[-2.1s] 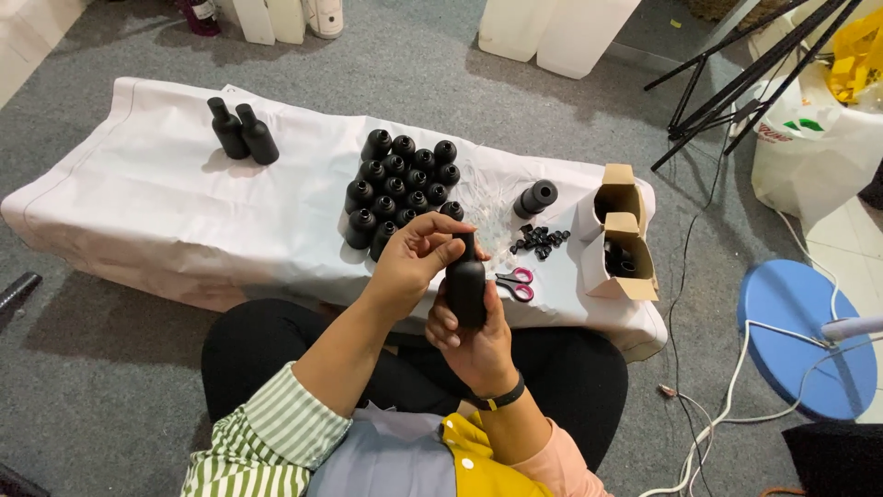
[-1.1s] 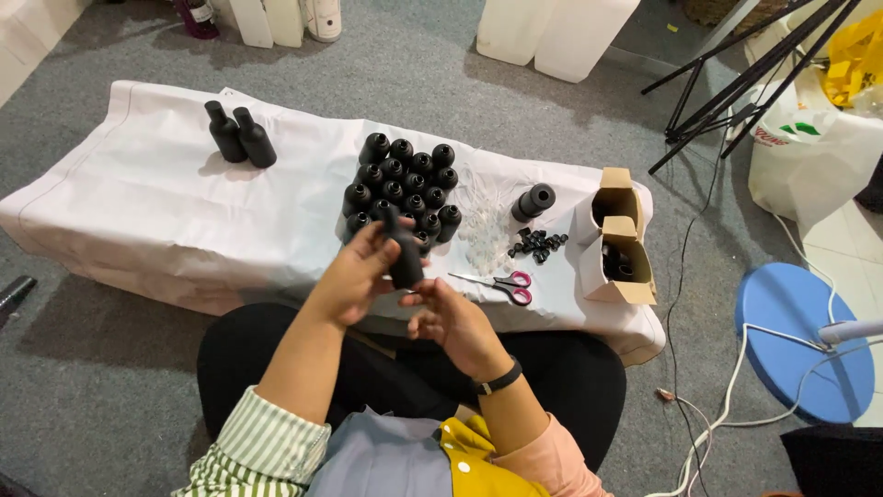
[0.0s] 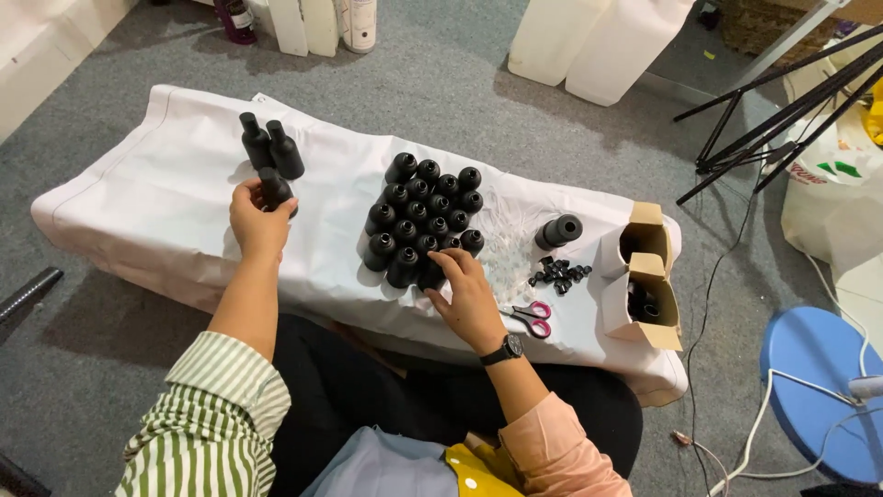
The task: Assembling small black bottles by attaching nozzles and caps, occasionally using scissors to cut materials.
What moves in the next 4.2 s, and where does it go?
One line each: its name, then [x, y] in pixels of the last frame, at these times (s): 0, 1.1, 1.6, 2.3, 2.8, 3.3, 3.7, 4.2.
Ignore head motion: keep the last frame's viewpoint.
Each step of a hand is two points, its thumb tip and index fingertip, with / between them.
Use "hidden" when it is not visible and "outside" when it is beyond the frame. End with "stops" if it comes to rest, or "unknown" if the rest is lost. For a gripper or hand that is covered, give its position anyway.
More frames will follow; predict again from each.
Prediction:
capped black bottle: [275, 189] [262, 160] [263, 161] [259, 160] [258, 156] [267, 162] [255, 160] [254, 160]
uncapped black bottle: [430, 272] [437, 278] [451, 285] [473, 280] [495, 294] [491, 291] [509, 292] [473, 283]
left hand: [293, 198]/[262, 183] [281, 171]/[247, 156] [281, 171]/[246, 161] [276, 169]/[241, 159] [278, 164]/[247, 155] [287, 170]/[255, 160] [279, 165]/[244, 159] [276, 171]/[243, 159]
right hand: [428, 292]/[431, 253] [432, 292]/[438, 260] [436, 298]/[461, 276] [496, 264]/[484, 257] [510, 264]/[479, 269] [510, 261]/[476, 263] [534, 261]/[505, 266] [460, 276]/[472, 255]

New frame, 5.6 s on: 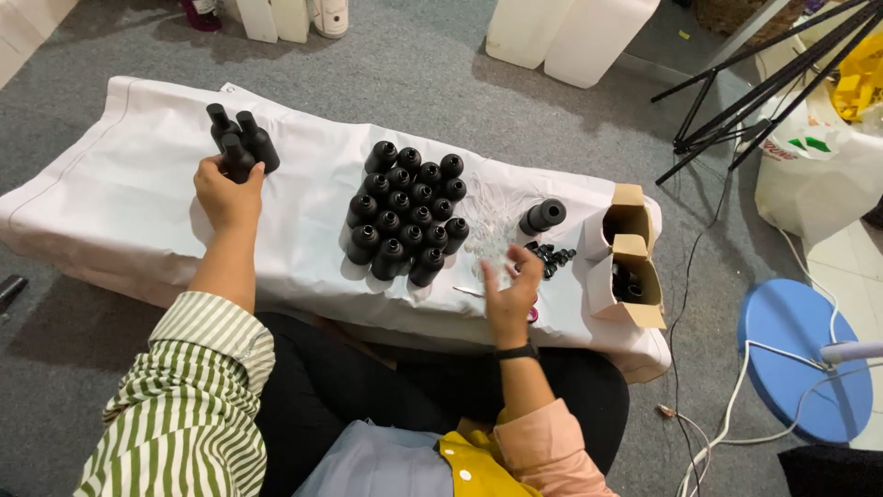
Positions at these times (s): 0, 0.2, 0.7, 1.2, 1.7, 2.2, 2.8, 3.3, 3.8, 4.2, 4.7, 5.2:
clear spray nozzle with tube: hidden hidden hidden [512, 267] [519, 267] [517, 266] [554, 298] [577, 311] [500, 312] [482, 307] [390, 238] [403, 235]
left hand: [260, 167]/[225, 162] [268, 164]/[234, 160] [343, 201]/[328, 192] [432, 295]/[440, 289] [475, 284]/[486, 276] [513, 251]/[519, 259] [502, 233]/[513, 239] [511, 230]/[488, 216] [504, 286]/[503, 278] [455, 265]/[461, 259] [399, 243]/[411, 231] [400, 258]/[406, 245]
right hand: [481, 261]/[513, 246] [505, 253]/[524, 239] [497, 255]/[511, 243] [505, 275]/[514, 266] [515, 268]/[522, 261] [514, 274]/[520, 269] [540, 297]/[551, 291] [573, 308]/[582, 299] [523, 324]/[510, 306] [492, 336]/[498, 314] [481, 330]/[490, 307] [531, 315]/[522, 303]

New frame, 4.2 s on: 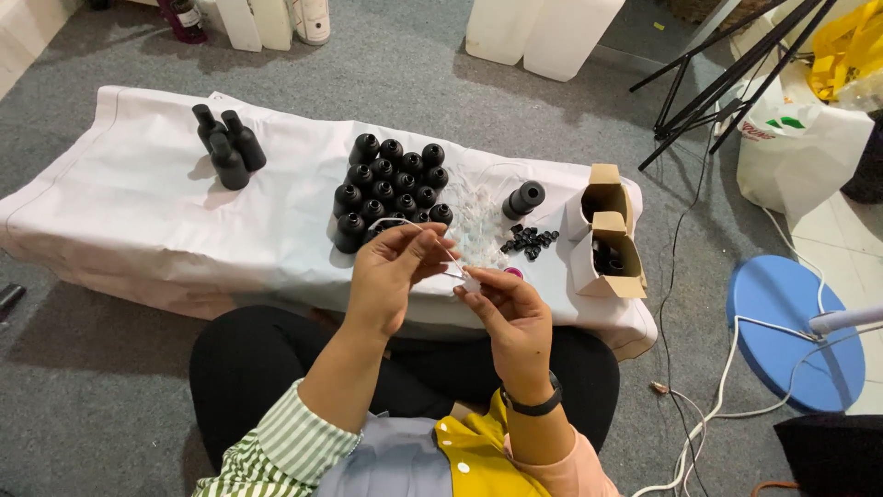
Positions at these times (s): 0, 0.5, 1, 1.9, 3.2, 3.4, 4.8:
pink and black scissors: [499, 277] [499, 277] [493, 281] [508, 268] [521, 268] [530, 267] [509, 253]
clear spray nozzle with tube: [459, 269] [369, 210] [381, 207] [400, 324] [391, 231] [417, 228] [448, 294]
left hand: [431, 231]/[437, 227] [377, 214]/[389, 204] [379, 228]/[385, 217] [398, 235]/[411, 233] [468, 277]/[464, 265] [453, 281]/[441, 294] [430, 327]/[427, 321]
right hand: [470, 296]/[475, 275] [460, 293]/[467, 270] [515, 288]/[506, 277] [485, 289]/[488, 280] [478, 259]/[488, 270] [495, 256]/[516, 264] [463, 270]/[492, 257]

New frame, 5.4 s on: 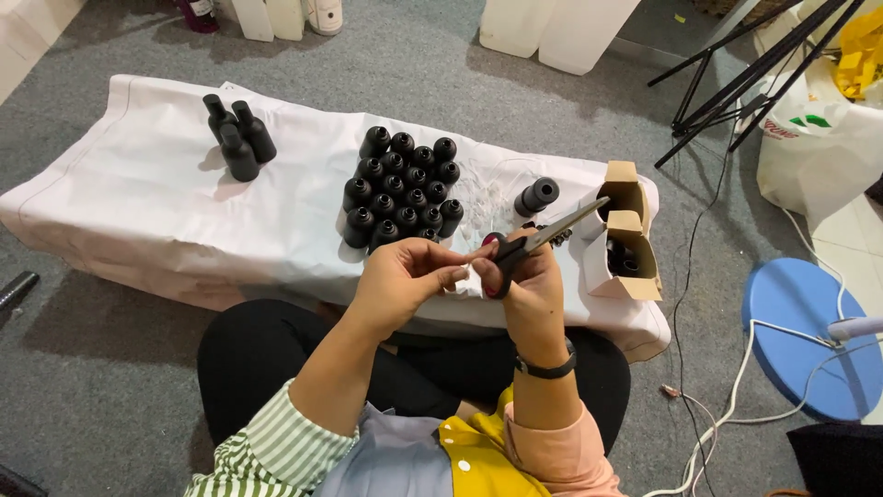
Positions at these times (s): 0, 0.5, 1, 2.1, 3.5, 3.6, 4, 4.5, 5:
pink and black scissors: [517, 250] [473, 290] stops
clear spray nozzle with tube: [465, 273] [446, 258] [447, 261] [440, 265] [434, 263] [434, 263] [434, 266] [440, 268] [441, 268]
right hand: [477, 260]/[503, 256] [453, 320]/[460, 297] [450, 321]/[465, 306] [447, 320]/[478, 314] [450, 316]/[470, 309] stops

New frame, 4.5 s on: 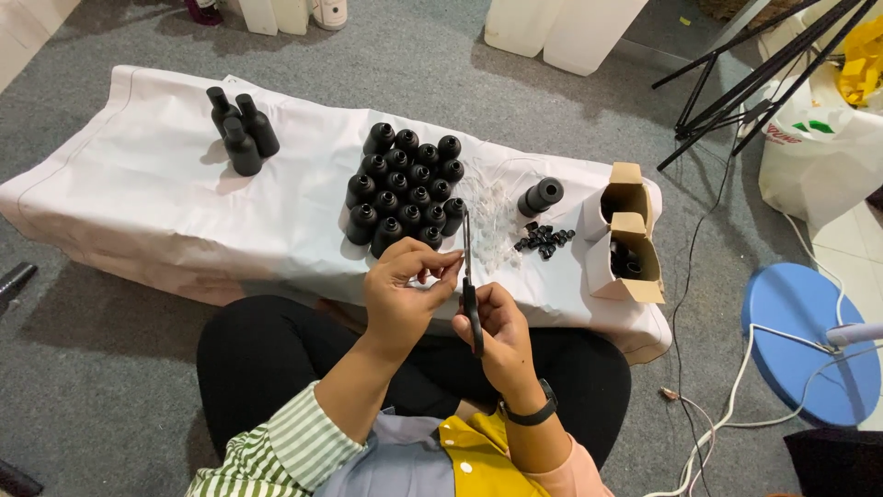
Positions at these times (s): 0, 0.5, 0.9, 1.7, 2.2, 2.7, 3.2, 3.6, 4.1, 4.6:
pink and black scissors: [469, 293] [469, 292] [468, 292] [463, 288] [461, 309] [461, 313] [463, 316] [463, 317] [462, 318] [503, 272]
clear spray nozzle with tube: [441, 269] [443, 269] [442, 269] [441, 268] [445, 288] [446, 290] [447, 291] [448, 292] [449, 293] [429, 297]
left hand: [461, 266]/[458, 254] [462, 268]/[458, 256] [463, 267]/[457, 258] [461, 261]/[458, 253] [461, 284]/[459, 278] [464, 290]/[461, 282] [462, 297]/[461, 290] [463, 300]/[464, 291] [462, 298]/[461, 293] [435, 257]/[437, 248]
right hand: [453, 313]/[463, 310] [453, 313]/[467, 313] [451, 312]/[469, 315] [444, 301]/[462, 312] [442, 321]/[457, 331] [443, 323]/[457, 336] [447, 333]/[455, 337] [450, 334]/[454, 337] [449, 333]/[451, 338] [511, 296]/[518, 287]

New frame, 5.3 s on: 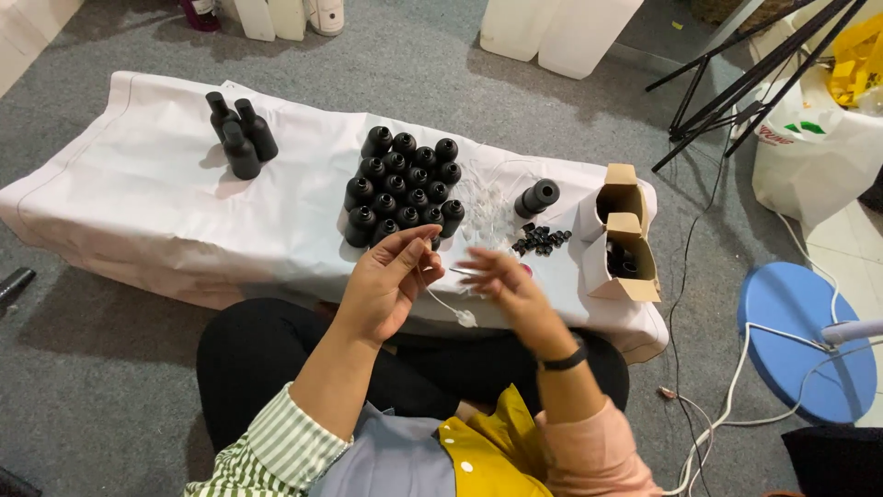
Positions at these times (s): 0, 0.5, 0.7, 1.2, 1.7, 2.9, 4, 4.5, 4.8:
uncapped black bottle: [429, 242] [429, 242] [429, 242] [421, 250] [419, 259] [399, 256] [396, 254] [401, 260] [415, 273]
clear spray nozzle with tube: [455, 311] [519, 276] [536, 258] hidden hidden [552, 274] [516, 284] [514, 298] [502, 288]
left hand: [420, 240]/[435, 227] [409, 249]/[410, 242] [386, 239]/[387, 232] [364, 239]/[365, 233] [410, 286]/[406, 244] [434, 280]/[407, 238] [412, 282]/[392, 238] [417, 287]/[398, 242] [434, 302]/[420, 255]
right hand: [483, 278]/[466, 244] [527, 278]/[526, 261] [537, 259]/[540, 240] [423, 259]/[430, 224] [423, 275]/[424, 249] [552, 277]/[567, 271] [525, 312]/[534, 305] [517, 318]/[521, 297] [527, 303]/[520, 287]

